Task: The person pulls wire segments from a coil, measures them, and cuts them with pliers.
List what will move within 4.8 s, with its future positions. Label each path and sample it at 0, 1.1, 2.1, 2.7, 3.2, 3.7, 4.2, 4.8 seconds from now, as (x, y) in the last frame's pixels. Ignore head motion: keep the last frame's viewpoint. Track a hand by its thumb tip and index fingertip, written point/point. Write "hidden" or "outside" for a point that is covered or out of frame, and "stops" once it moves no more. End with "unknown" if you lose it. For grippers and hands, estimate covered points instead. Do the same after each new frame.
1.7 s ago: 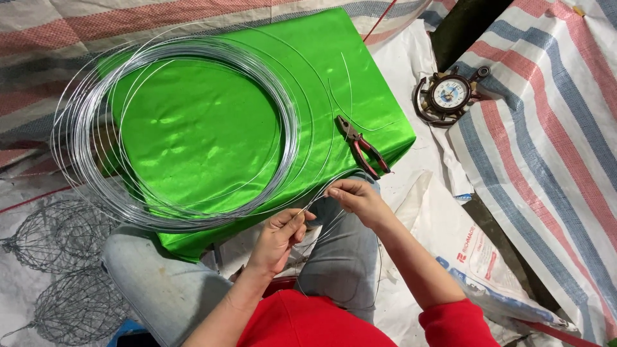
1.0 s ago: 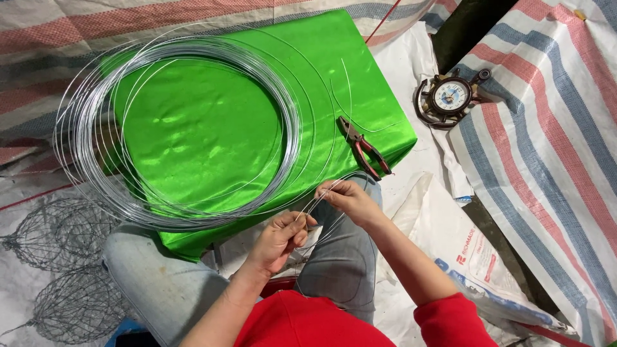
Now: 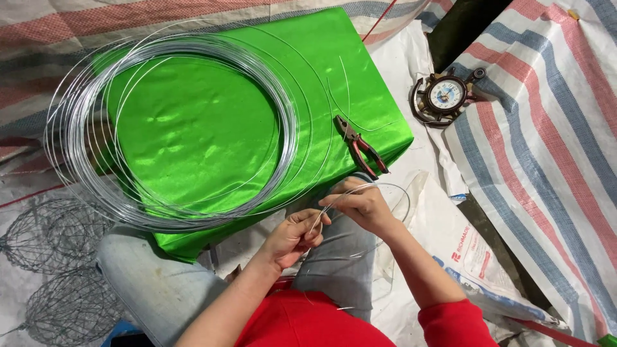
looped length of wire: (347, 220) (346, 224) (345, 225) (339, 226) (335, 221) (336, 224) (335, 224) (327, 236)
left hand: (317, 215)/(328, 217) (309, 220)/(317, 222) (306, 225)/(315, 224) (302, 218)/(310, 215) (291, 206)/(294, 199) (295, 207)/(298, 200) stops
right hand: (336, 204)/(322, 203) (316, 214)/(310, 217) (313, 217)/(313, 221) (306, 209)/(306, 213) (298, 198)/(295, 199) (301, 212)/(303, 207) (300, 208)/(303, 202) (328, 213)/(324, 212)

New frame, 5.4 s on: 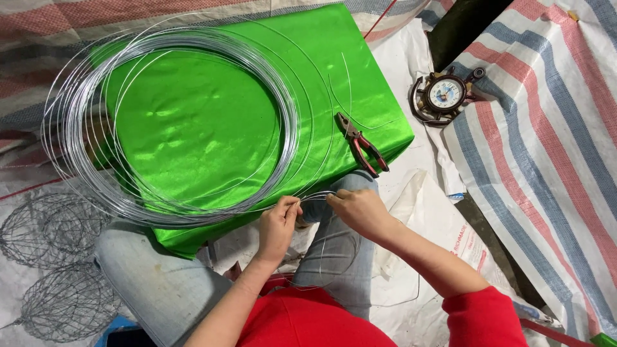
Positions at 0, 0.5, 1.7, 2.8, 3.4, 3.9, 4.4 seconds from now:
looped length of wire: (326, 235) (326, 239) (331, 242) (330, 258) (330, 272) (330, 271) (331, 267)
left hand: (297, 202)/(301, 206) (303, 207)/(307, 210) (305, 218)/(311, 219) (300, 240)/(302, 238) (315, 257)/(319, 257) (317, 247)/(320, 244) (318, 243)/(318, 228)
right hand: (339, 199)/(328, 197) (330, 190)/(327, 192) (312, 219)/(314, 207) (322, 228)/(315, 230) (335, 257)/(330, 254) (325, 247)/(327, 248) (326, 242)/(328, 247)

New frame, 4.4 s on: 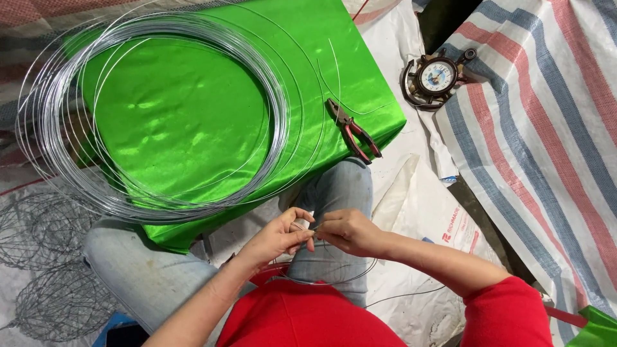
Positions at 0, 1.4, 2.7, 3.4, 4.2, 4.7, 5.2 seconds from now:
looped length of wire: (326, 258) (315, 259) (316, 256) (316, 256) (305, 254) (304, 259) (302, 285)
left hand: (312, 234)/(312, 220) (295, 237)/(283, 237) (296, 237)/(302, 243) (293, 238)/(299, 235) (284, 231)/(283, 250) (291, 250)/(282, 263) (287, 292)/(290, 293)
right hand: (320, 234)/(323, 239) (308, 239)/(308, 244) (310, 230)/(313, 234) (309, 226)/(311, 231) (308, 236)/(312, 238) (311, 251)/(312, 253) (317, 283)/(316, 283)

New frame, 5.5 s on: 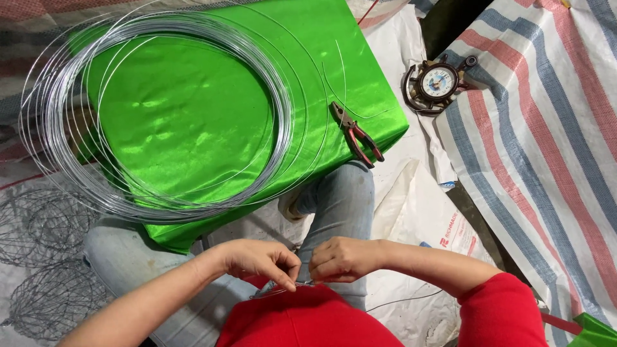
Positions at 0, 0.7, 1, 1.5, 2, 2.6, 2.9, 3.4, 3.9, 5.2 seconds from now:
looped length of wire: (305, 284) (302, 258) (301, 257) (305, 257) (307, 282) (311, 281) (309, 285) (308, 273) (310, 252) (313, 244)
left hand: (289, 291)/(285, 289) (287, 254)/(276, 251) (280, 252)/(272, 246) (283, 242)/(289, 266) (284, 315)/(283, 316) (291, 275)/(296, 297) (292, 294)/(286, 303) (294, 285)/(289, 290) (289, 235)/(294, 259) (282, 217)/(288, 223)
right hand: (321, 281)/(318, 280) (304, 249)/(313, 251) (303, 246)/(307, 249) (309, 249)/(311, 252) (317, 279)/(315, 278) (318, 277)/(320, 275) (320, 282)/(319, 282) (316, 268)/(318, 267) (312, 241)/(314, 246) (353, 149)/(362, 131)

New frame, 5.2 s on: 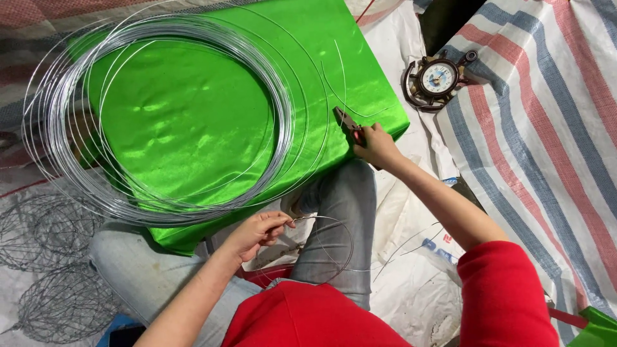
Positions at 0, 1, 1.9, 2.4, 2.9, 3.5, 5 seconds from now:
red-handled pliers: (358, 135) (335, 255) (330, 250) (326, 250) (334, 247) (329, 246) (338, 262)
left hand: (285, 219)/(291, 225) (290, 231)/(291, 223) (289, 228)/(286, 219) (290, 227)/(285, 219) (293, 229)/(291, 226) (292, 228)/(291, 227) (295, 233)/(295, 236)
right hand: (354, 150)/(363, 132) (354, 268)/(338, 269) (342, 266)/(332, 256) (336, 268)/(326, 248) (353, 264)/(343, 257) (351, 263)/(344, 241) (349, 274)/(341, 272)

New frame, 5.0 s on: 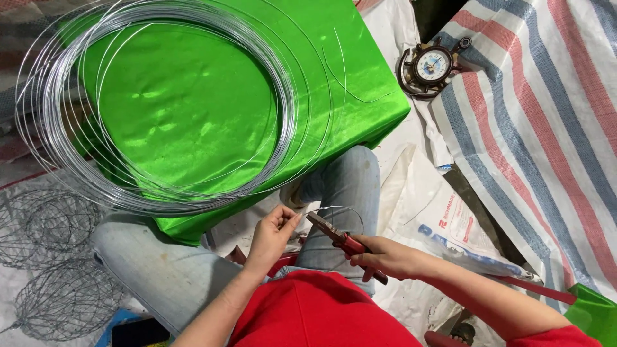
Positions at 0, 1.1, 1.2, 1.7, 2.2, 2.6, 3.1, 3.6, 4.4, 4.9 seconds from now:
red-handled pliers: (345, 244) (341, 218) (336, 213) (310, 194) (306, 202) (303, 204) (310, 207) (340, 204) (311, 191) (300, 198)
looped length of wire: (324, 229) (311, 146) (307, 140) (287, 143) (299, 150) (302, 154) (310, 158) (321, 163) (312, 158) (303, 161)
left hand: (298, 220)/(298, 223) (280, 194)/(278, 194) (279, 186)/(277, 188) (275, 184)/(280, 187) (278, 188)/(282, 190) (274, 191)/(281, 194) (279, 193)/(285, 198) (292, 190)/(295, 202) (274, 183)/(279, 192) (262, 180)/(267, 186)
right hand: (353, 258)/(346, 256) (346, 245)/(331, 233) (341, 241)/(326, 224) (318, 220)/(316, 185) (308, 226)/(300, 196) (307, 227)/(300, 213) (315, 231)/(307, 211) (351, 223)/(341, 206) (318, 204)/(308, 182) (308, 218)/(297, 193)

